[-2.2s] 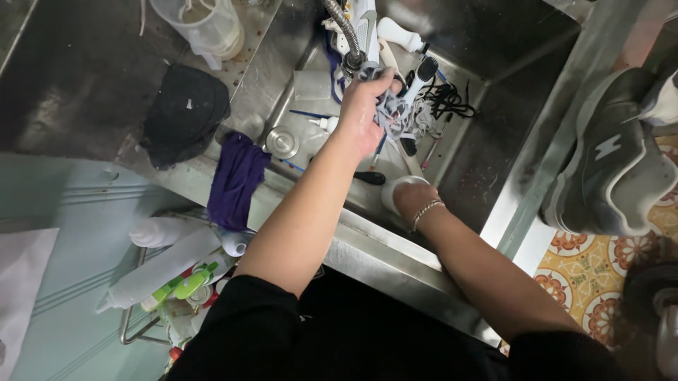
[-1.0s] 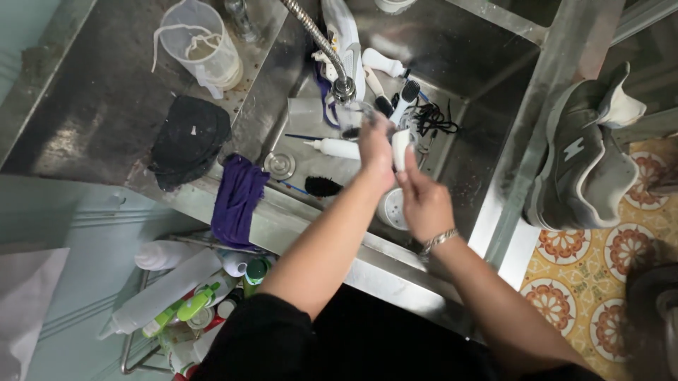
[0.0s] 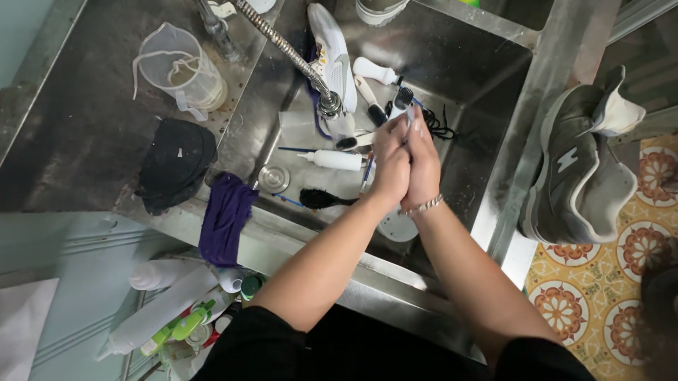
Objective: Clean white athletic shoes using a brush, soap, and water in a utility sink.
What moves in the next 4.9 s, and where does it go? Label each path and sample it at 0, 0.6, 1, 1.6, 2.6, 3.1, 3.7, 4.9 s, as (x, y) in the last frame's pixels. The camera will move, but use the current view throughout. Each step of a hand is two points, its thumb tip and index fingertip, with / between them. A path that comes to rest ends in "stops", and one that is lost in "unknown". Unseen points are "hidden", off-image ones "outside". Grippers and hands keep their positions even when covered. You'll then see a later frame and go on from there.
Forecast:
flexible metal faucet sprayer: (329, 104) (329, 104) (329, 104) (329, 104) (329, 104) (329, 104) (329, 104) (345, 105)
left hand: (408, 139)/(414, 114) (400, 130)/(431, 126) (383, 119)/(432, 110) (362, 118)/(406, 104) (390, 126)/(429, 123) (376, 122)/(415, 118) (387, 139)/(432, 139) (354, 98)/(346, 95)
right hand: (415, 128)/(411, 108) (415, 140)/(404, 112) (462, 130)/(435, 154) (383, 166)/(391, 176) (393, 134)/(391, 93) (385, 162)/(385, 129) (367, 163)/(376, 107) (453, 109)/(440, 144)

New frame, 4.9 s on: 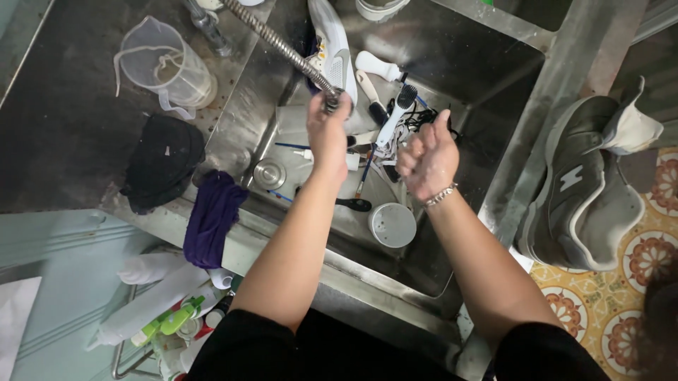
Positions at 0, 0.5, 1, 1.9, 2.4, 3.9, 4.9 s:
grey shoelace bundle: hidden (365, 142) (359, 147) (360, 133) (354, 138) (338, 135) (360, 146)
flexible metal faucet sprayer: (332, 103) (339, 115) (337, 115) (337, 111) (337, 113) (313, 139) (346, 124)
left hand: (345, 95)/(339, 90) (351, 104)/(354, 103) (350, 104)/(355, 101) (348, 99)/(351, 100) (344, 99)/(346, 100) (319, 133)/(324, 125) (317, 106)/(343, 105)
right hand: (451, 111)/(434, 148) (364, 118)/(353, 120) (369, 110)/(350, 113) (360, 115)/(351, 107) (351, 116)/(336, 99) (322, 152)/(314, 124) (362, 128)/(351, 135)

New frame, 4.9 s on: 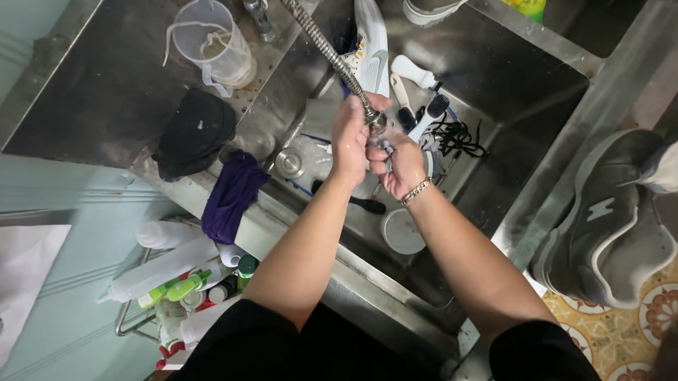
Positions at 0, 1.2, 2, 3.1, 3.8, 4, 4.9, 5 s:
grey shoelace bundle: (383, 148) (386, 145) (379, 140) (378, 141) (446, 141) (462, 141) stops
white shoelace bundle: (214, 39) (214, 39) (214, 39) (214, 39) (214, 39) (214, 39) (246, 100) (267, 117)
clear plastic measuring jug: (215, 44) (215, 44) (215, 44) (215, 44) (215, 44) (215, 44) (244, 102) (269, 120)
flexible metal faucet sprayer: (375, 123) (376, 122) (377, 120) (369, 120) (353, 111) stops
thin blue paintbrush: (376, 169) (376, 169) (376, 169) (376, 169) (376, 169) (376, 169) (376, 162) (380, 154)
left hand: (351, 100)/(376, 104) (354, 103)/(374, 110) (355, 100)/(375, 109) (357, 99)/(370, 108) (294, 89)/(262, 84) (247, 73)/(193, 79) (279, 134)/(273, 153) (297, 152)/(287, 168)
right hand: (388, 132)/(377, 136) (400, 120)/(384, 112) (399, 111)/(385, 138) (380, 126)/(371, 107) (468, 124)/(508, 109) (431, 126)/(434, 121) (383, 154)/(399, 158) (385, 152)/(397, 160)

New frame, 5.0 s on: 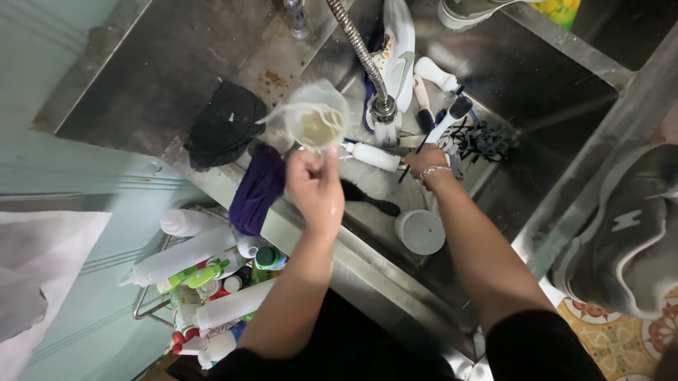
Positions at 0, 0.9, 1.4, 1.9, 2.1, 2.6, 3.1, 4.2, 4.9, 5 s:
white shoelace bundle: (316, 115) (415, 223) (401, 238) (399, 196) (416, 178) (458, 146) (426, 181) (415, 178) stops
clear plastic measuring jug: (317, 119) (417, 236) (412, 258) (402, 230) (390, 213) (367, 186) (369, 184) (363, 176) (271, 59) (261, 44)
thin blue paintbrush: (413, 159) (482, 308) (486, 305) (477, 266) (510, 271) (553, 255) (525, 248) (484, 225) (448, 242) (451, 238)
left hand: (333, 151)/(321, 166) (402, 239)/(374, 238) (397, 258)/(376, 254) (396, 239)/(365, 244) (391, 223)/(363, 231) (375, 200)/(356, 210) (376, 200)/(358, 208) (373, 197)/(357, 212) (294, 88)/(281, 106) (283, 74)/(271, 93)
right hand: (407, 157)/(419, 166) (450, 242)/(456, 244) (469, 245)/(469, 245) (483, 227)/(480, 225) (509, 227)/(508, 224) (553, 213)/(550, 212) (492, 192)/(499, 195) (460, 183)/(459, 179) (441, 228)/(440, 218) (441, 226)/(440, 217)

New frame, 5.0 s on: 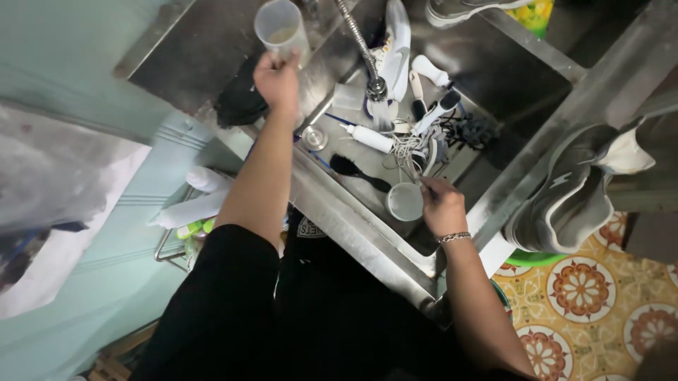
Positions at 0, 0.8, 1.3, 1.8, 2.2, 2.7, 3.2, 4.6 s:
white shoelace bundle: (405, 150) (405, 150) (405, 150) (405, 150) (405, 150) (407, 147) (408, 144) (390, 123)
clear plastic measuring jug: (282, 29) (295, 24) stops
flexible metal faucet sprayer: (376, 89) (385, 96) (396, 88) (397, 89) (395, 97) (387, 101) (386, 92) (381, 99)
left hand: (298, 53)/(287, 68) (388, 97)/(381, 83) (397, 91)/(392, 74) (401, 90)/(397, 75) (398, 98)/(394, 81) (390, 102)/(387, 86) (387, 97)/(383, 83) (369, 114)/(369, 93)
right hand: (424, 186)/(423, 179) (413, 194)/(419, 179) (411, 199)/(417, 182) (428, 194)/(418, 181) (422, 177)/(422, 160) (405, 137)/(391, 131) (392, 158)/(401, 137) (394, 125)/(390, 114)

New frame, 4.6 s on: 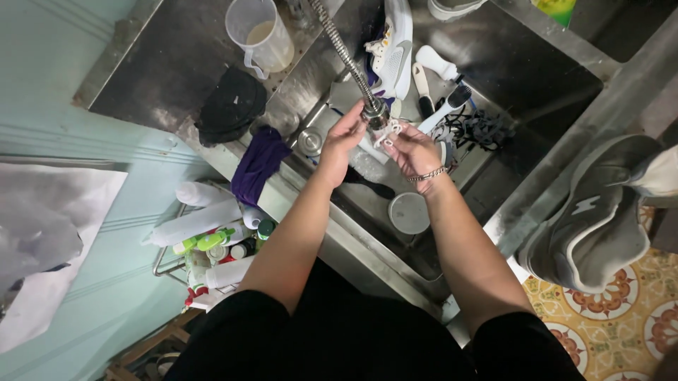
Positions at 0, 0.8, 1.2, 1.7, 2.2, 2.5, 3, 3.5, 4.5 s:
white shoelace bundle: (389, 132) (393, 131) (417, 143) (428, 142) (386, 148) (409, 161) (414, 184) (408, 194) (376, 160)
left hand: (364, 127)/(364, 101) (368, 131)/(369, 95) (406, 172)/(414, 148) (387, 143)/(395, 140) (348, 121)/(374, 131) (395, 151)/(398, 143) (366, 134)/(369, 136) (380, 139)/(383, 139) (371, 139)/(419, 130)
right hand: (393, 135)/(389, 122) (397, 130)/(395, 127) (434, 133)/(425, 123) (449, 139)/(445, 127) (424, 144)/(406, 133) (402, 145)/(386, 148) (408, 224)/(405, 219) (404, 220)/(408, 210) (354, 194)/(371, 155)

